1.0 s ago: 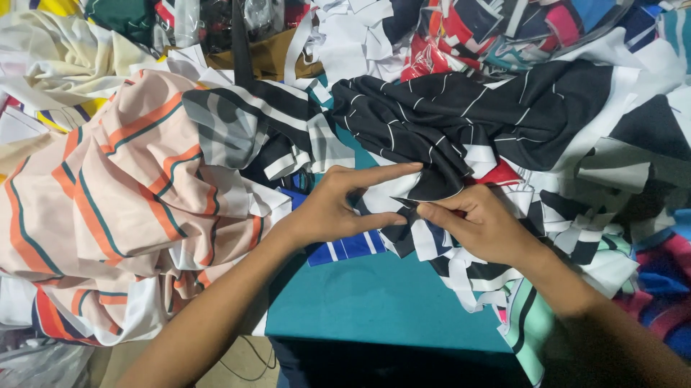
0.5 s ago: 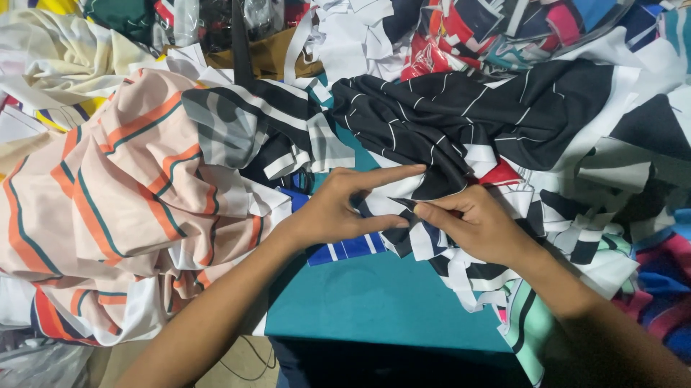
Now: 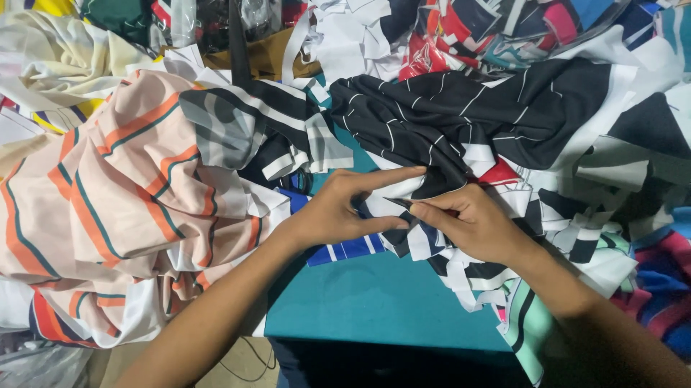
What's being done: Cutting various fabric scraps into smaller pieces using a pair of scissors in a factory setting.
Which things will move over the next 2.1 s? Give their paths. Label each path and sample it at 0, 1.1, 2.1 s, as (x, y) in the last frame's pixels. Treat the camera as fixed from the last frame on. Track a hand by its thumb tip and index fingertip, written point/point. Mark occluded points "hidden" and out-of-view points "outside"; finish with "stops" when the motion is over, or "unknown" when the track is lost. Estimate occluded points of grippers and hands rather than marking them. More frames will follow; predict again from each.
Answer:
right hand: (418, 207)/(414, 232) (418, 208)/(400, 208) (417, 210)/(399, 206)

